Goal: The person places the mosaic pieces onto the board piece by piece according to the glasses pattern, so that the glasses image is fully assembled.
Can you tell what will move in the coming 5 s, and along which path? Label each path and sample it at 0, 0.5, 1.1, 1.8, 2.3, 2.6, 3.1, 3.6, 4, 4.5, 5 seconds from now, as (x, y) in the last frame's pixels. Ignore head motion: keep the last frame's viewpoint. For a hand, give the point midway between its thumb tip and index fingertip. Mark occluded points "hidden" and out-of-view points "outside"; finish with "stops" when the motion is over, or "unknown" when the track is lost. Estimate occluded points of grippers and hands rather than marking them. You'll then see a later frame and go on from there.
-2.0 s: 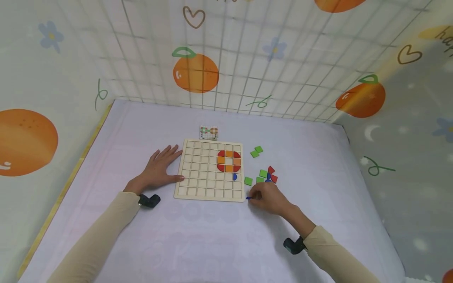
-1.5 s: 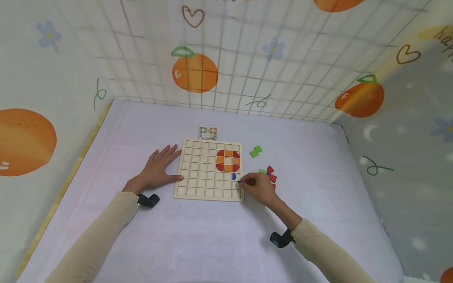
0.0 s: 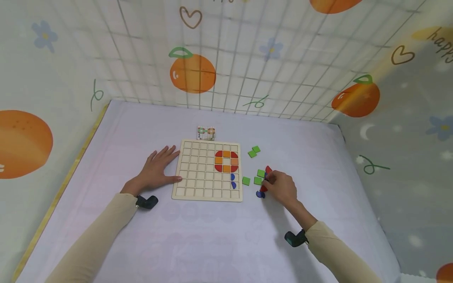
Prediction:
blue semicircle tile: (266, 180) (265, 179) (250, 181) (239, 189) (230, 193) stops
right hand: (263, 181) (263, 180) (247, 182) (235, 189) (228, 189) (226, 190) (225, 193) stops

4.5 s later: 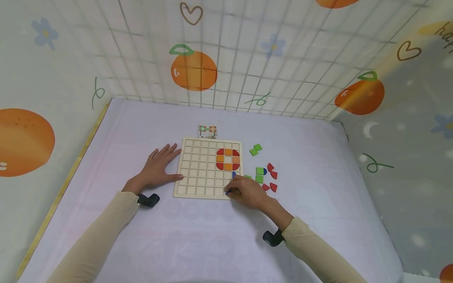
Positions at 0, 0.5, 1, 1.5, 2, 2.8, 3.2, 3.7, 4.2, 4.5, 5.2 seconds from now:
green square tile: (253, 152) (253, 152) (253, 152) (253, 152) (248, 145) (212, 158) stops
green square tile: (258, 147) (258, 147) (258, 147) (258, 147) (258, 147) (258, 147) (258, 147) (253, 143) (249, 139) (217, 144) (203, 157)
right hand: (224, 194) (224, 194) (245, 160) (249, 154) (244, 147) (212, 160) (212, 159) (252, 145) (248, 143) (215, 147) (204, 160)

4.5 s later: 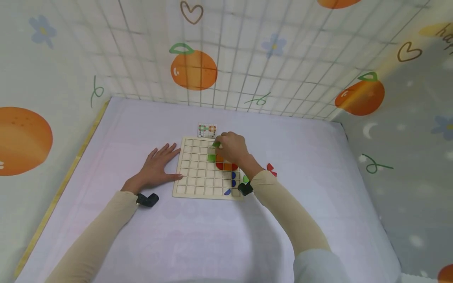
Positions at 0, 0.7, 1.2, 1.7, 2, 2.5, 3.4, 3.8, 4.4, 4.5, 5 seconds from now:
green square tile: (217, 144) (203, 157) stops
red quarter-circle tile: (270, 167) (270, 167) (270, 167) (270, 166) (270, 165) (270, 165) (213, 144) (206, 148) (203, 150) stops
right hand: (215, 146) (204, 160) (204, 160) (236, 158) (261, 164) (265, 165) (212, 145) (205, 148) (207, 145) (210, 143) (231, 153)

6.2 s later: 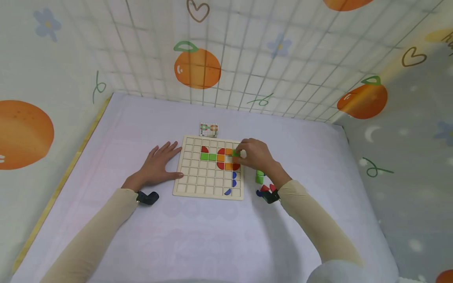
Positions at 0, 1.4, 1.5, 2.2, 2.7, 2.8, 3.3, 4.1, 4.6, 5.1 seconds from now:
green square tile: (236, 153) (197, 148) stops
red quarter-circle tile: (276, 177) (276, 177) (276, 177) (276, 175) (276, 173) (274, 173) (271, 175) (274, 174) (258, 149) (204, 136)
right hand: (234, 157) (201, 151) (205, 152) (260, 168) (269, 175) (269, 175) (264, 176) (267, 177) (250, 153) (199, 140)

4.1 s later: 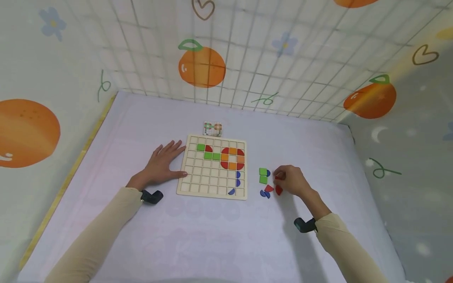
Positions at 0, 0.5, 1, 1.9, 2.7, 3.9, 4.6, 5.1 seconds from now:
red quarter-circle tile: (279, 175) (262, 149) (208, 135) (193, 147) stops
right hand: (272, 177) (254, 153) (203, 140) (191, 147) (193, 147) (218, 147) (259, 177) (258, 182)

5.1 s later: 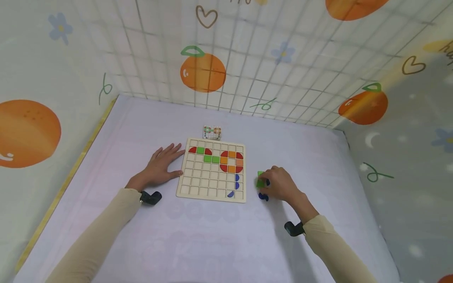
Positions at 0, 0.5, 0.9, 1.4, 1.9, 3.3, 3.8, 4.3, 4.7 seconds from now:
green square tile: (260, 183) (227, 160) (195, 158) (190, 157) stops
red quarter-circle tile: hidden hidden (277, 193) (277, 193) (277, 193) (276, 186) (240, 164) (199, 159) (191, 164)
right hand: (257, 184) (224, 163) (194, 160) (189, 160) (203, 162) (271, 187) (236, 166) (197, 160) (190, 163)

